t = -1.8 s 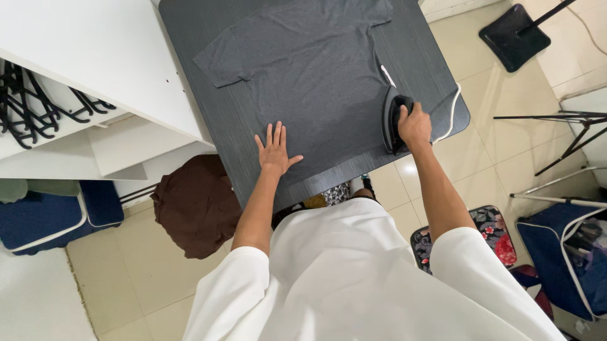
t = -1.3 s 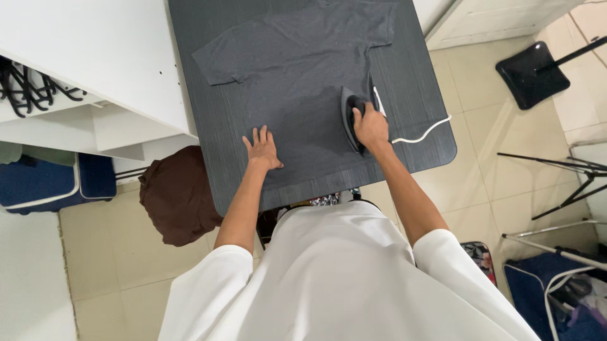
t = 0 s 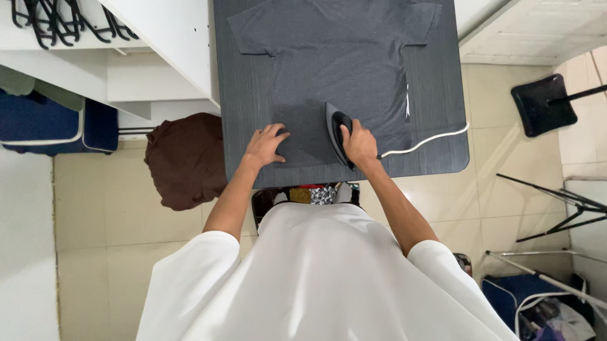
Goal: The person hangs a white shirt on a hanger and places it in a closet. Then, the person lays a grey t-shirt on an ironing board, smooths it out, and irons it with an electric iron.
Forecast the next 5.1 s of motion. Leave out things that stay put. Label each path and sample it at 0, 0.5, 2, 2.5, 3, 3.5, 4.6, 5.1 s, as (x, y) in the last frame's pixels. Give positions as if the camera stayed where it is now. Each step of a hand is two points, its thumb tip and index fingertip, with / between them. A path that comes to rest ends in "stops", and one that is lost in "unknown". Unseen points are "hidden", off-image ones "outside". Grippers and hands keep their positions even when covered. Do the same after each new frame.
black and grey electric iron: (340, 134) (359, 132) (373, 72) (349, 33) (380, 25) (372, 27) (347, 29) (293, 34)
left hand: (283, 163)/(288, 135) (279, 159)/(283, 128) (303, 91)/(296, 63) (310, 91)/(300, 54) (314, 88)/(295, 47) (314, 78)/(295, 46) (302, 74)/(273, 52) (295, 68)/(267, 52)
right hand: (343, 126)/(353, 124) (364, 120)/(376, 126) (377, 61)/(385, 63) (349, 20)/(358, 18) (382, 10)/(392, 10) (372, 14)/(379, 13) (343, 18)/(352, 16) (290, 22)/(298, 15)

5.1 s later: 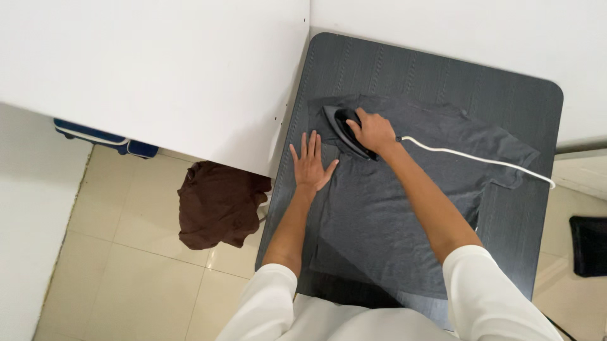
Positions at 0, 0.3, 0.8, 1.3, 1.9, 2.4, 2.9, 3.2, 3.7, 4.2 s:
black and grey electric iron: (348, 131) (349, 129) (336, 136) (347, 131) (373, 132) (394, 142) (425, 146) (460, 155) (489, 161) (511, 172)
left hand: (338, 162)/(316, 136) (335, 159)/(313, 134) (336, 165)/(321, 139) (338, 167)/(316, 139) (337, 160)/(314, 133) (342, 155)/(318, 130) (358, 132)/(352, 105) (359, 131)/(354, 104) (363, 131)/(357, 104) (384, 135)/(369, 103)
right hand: (349, 121)/(359, 115) (351, 119)/(360, 110) (337, 125)/(347, 122) (348, 121)/(360, 116) (379, 120)/(392, 121) (401, 128)/(412, 133) (438, 134)/(445, 143) (476, 143)/(484, 152) (503, 150)/(511, 158) (527, 160)/(537, 167)

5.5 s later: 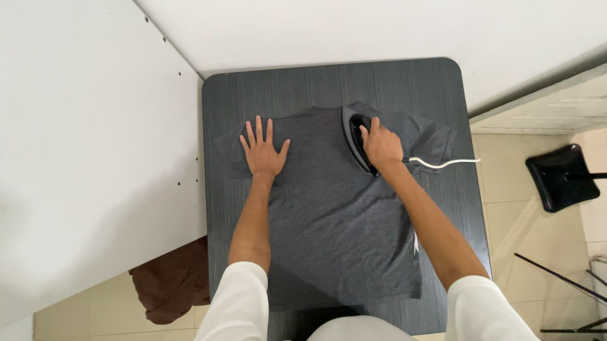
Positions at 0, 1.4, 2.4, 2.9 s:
black and grey electric iron: (358, 139) (312, 136) (372, 145) (394, 145)
left hand: (288, 141)/(268, 120) (278, 152)/(262, 129) (279, 154)/(262, 129) (277, 162)/(259, 133)
right hand: (361, 127)/(375, 127) (312, 128)/(326, 125) (378, 132)/(391, 135) (399, 128)/(414, 133)

